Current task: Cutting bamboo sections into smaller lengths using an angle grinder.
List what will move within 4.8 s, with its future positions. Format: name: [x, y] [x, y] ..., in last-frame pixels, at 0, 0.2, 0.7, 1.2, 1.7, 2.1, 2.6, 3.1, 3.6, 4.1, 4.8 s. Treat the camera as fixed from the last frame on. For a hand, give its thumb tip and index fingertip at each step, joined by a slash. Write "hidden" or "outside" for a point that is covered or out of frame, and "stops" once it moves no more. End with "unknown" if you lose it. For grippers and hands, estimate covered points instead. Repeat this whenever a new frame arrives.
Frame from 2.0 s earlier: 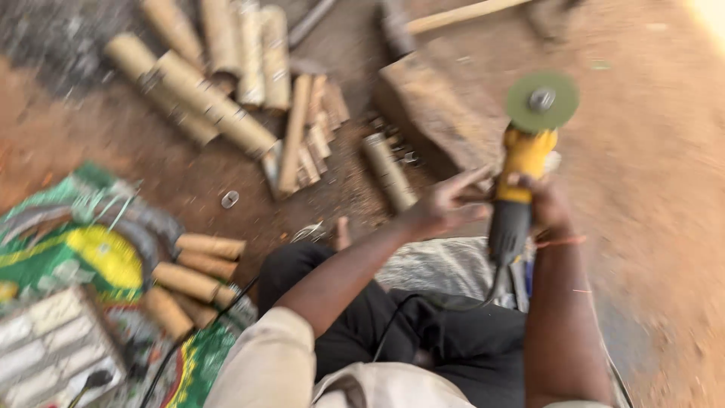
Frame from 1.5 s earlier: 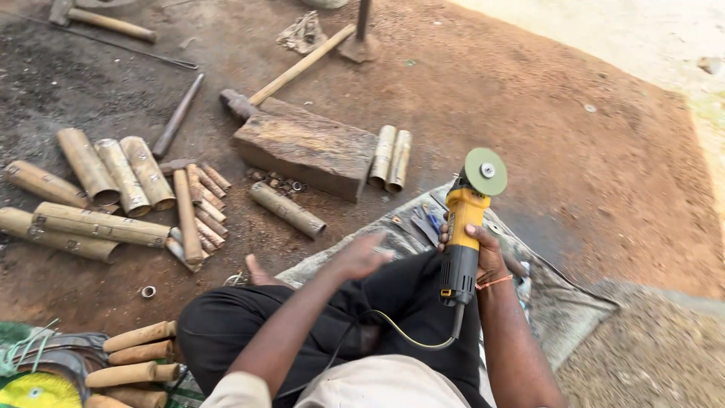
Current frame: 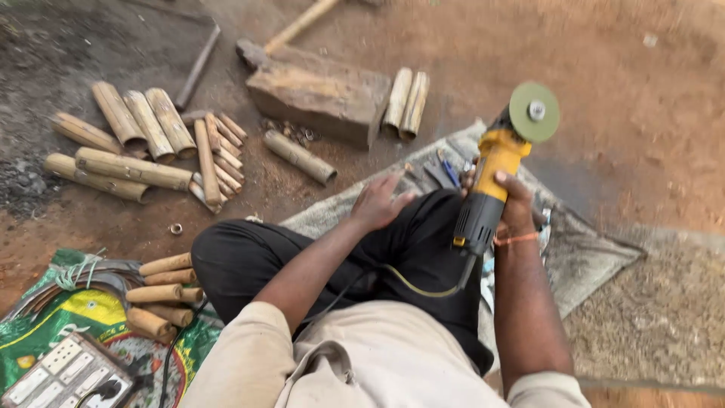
yellow and black angle grinder: [495, 176] [490, 158] [494, 175] [486, 173] [423, 155] [361, 150] stops
marked bamboo section: [300, 158] [300, 158] [300, 158] [322, 161] [309, 158] stops
left hand: [411, 195]/[400, 170] [428, 215]/[419, 185] [329, 175]/[340, 159] [348, 187]/[358, 175] [406, 197]/[397, 189] [354, 151]/[368, 159] [360, 154]/[370, 159] stops
right hand: [498, 176]/[478, 159] [493, 164]/[468, 148] [497, 175]/[480, 164] [491, 178]/[472, 172] [419, 160]/[413, 154] [368, 164]/[372, 142] stops

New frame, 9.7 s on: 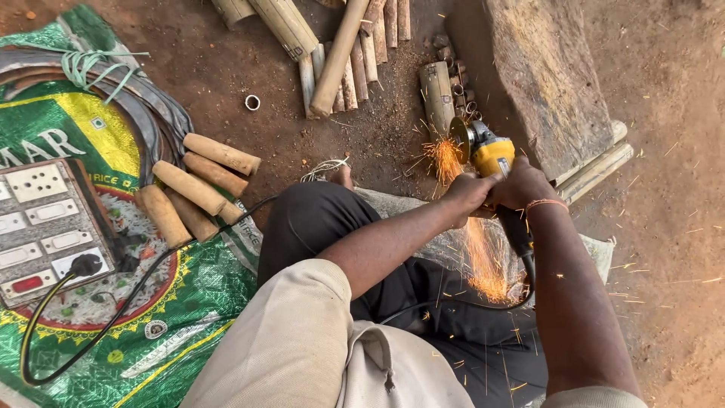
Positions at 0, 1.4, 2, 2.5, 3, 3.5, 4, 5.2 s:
right hand: [492, 200]/[521, 172] [494, 195]/[505, 176] [494, 196]/[514, 167] [492, 196]/[513, 165] [490, 199]/[510, 167] [491, 201]/[511, 169] stops

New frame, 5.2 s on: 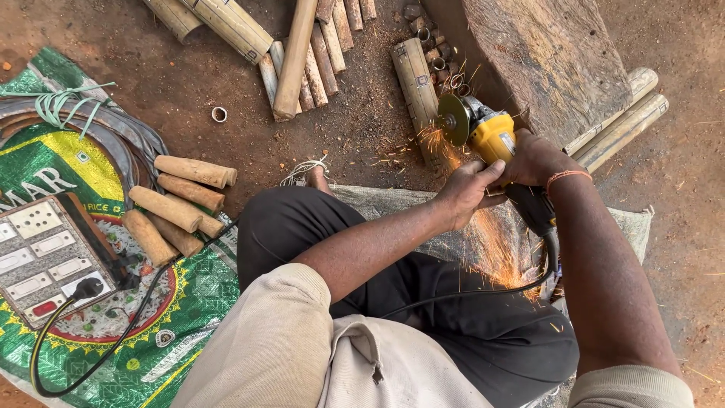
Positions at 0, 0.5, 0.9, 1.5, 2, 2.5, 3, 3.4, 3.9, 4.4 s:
yellow and black angle grinder: [500, 147] [501, 148] [500, 146] [501, 147] [500, 149] [496, 148] [493, 147] [490, 141] [514, 122] [504, 113]
left hand: [500, 163]/[503, 167] [501, 164]/[505, 168] [501, 161]/[508, 166] [502, 163]/[510, 169] [502, 167]/[509, 171] [502, 164]/[505, 167] [498, 162]/[503, 168] [492, 158]/[499, 160] [511, 138]/[504, 146] [508, 125]/[509, 136]
right hand: [494, 184]/[518, 149] [497, 185]/[522, 146] [497, 183]/[518, 149] [497, 186]/[521, 148] [497, 184]/[523, 152] [498, 176]/[520, 147] [496, 177]/[517, 145] [489, 175]/[513, 143] [504, 157]/[530, 134] [502, 146]/[527, 115]

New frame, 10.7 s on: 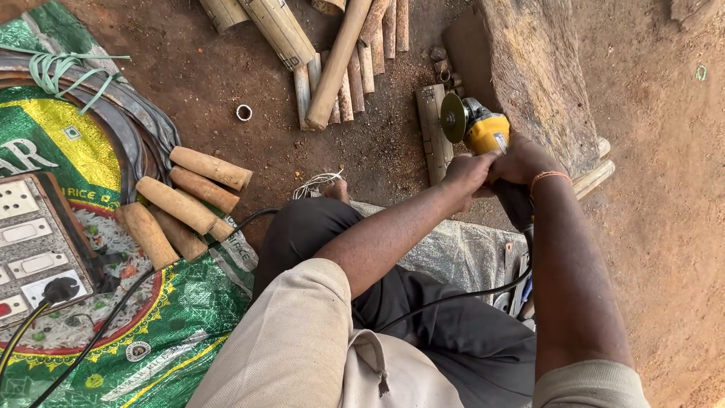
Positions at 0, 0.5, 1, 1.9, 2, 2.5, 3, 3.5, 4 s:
yellow and black angle grinder: [491, 145] [486, 143] [541, 170] [496, 141] [491, 142] stops
left hand: [495, 154]/[491, 165] [489, 156]/[486, 168] [444, 177]/[463, 169] [484, 175]/[481, 167] [485, 167]/[489, 169] [493, 152]/[496, 162] stops
right hand: [494, 175]/[511, 153] [490, 170]/[504, 155] [517, 196]/[545, 164] [485, 169]/[514, 143] [482, 169]/[511, 139] [495, 169]/[511, 148] [490, 172]/[506, 147] [494, 173]/[512, 148] [495, 175]/[512, 148]

